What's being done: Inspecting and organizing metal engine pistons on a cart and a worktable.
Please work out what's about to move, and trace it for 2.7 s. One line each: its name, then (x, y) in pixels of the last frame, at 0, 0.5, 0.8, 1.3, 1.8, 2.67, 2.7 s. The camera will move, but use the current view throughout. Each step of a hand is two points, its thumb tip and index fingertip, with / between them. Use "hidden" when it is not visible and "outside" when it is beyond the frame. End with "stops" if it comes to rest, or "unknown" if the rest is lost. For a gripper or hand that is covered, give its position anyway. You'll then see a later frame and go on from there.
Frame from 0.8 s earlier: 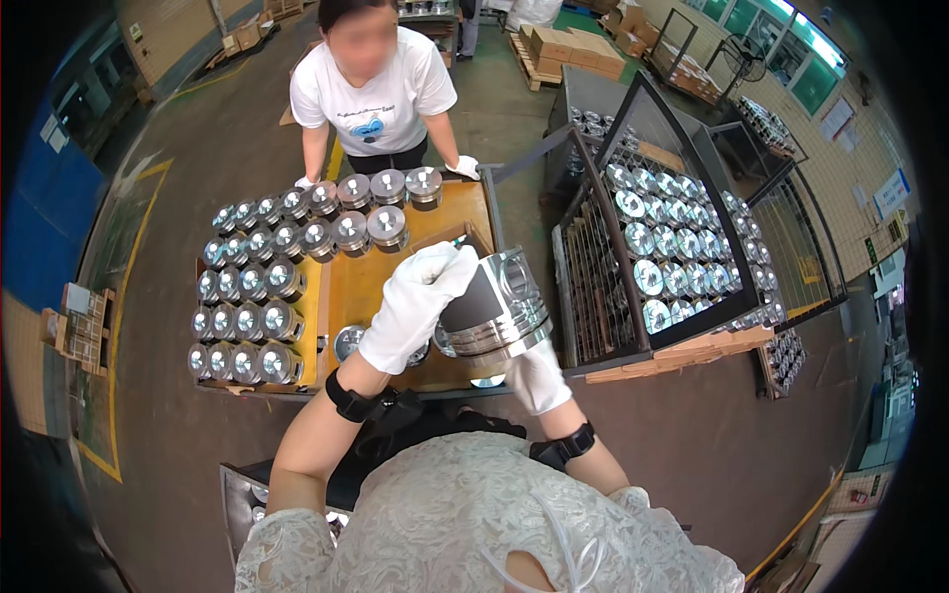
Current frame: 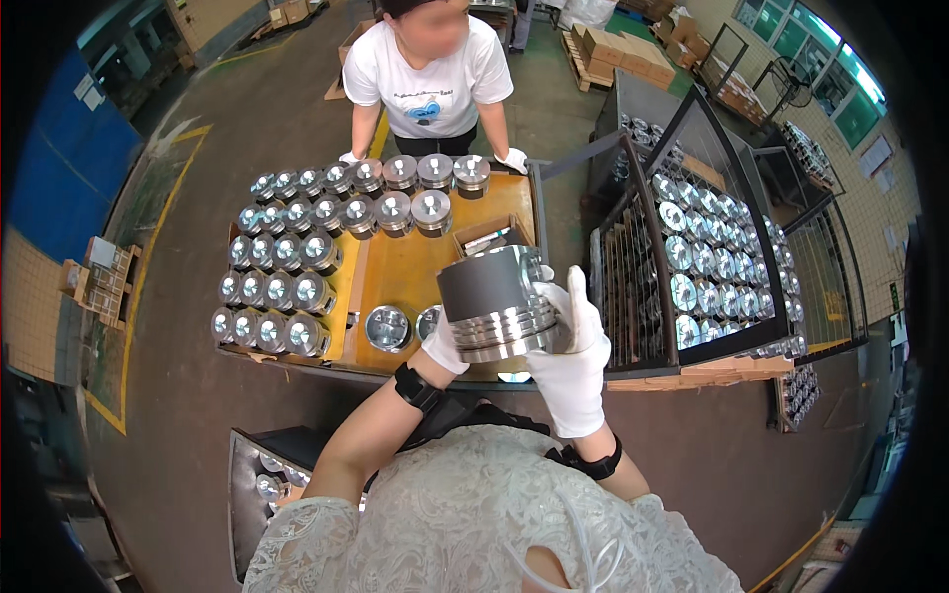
silver metal piston with dark skirt: (498, 304) (541, 295) (510, 295) (355, 228) (404, 289) (378, 261) (378, 261)
left hand: (467, 281)/(496, 277) (540, 335)/(497, 244) (505, 345)/(502, 279) (369, 243)/(369, 235) (406, 311)/(412, 307) (375, 229)/(377, 223) (382, 217)/(385, 211)
right hand: (533, 334)/(573, 268) (557, 297)/(550, 264) (569, 248)/(520, 226) (462, 214)/(464, 209) (449, 227)/(447, 247) (457, 210)/(449, 198) (462, 209)/(453, 193)

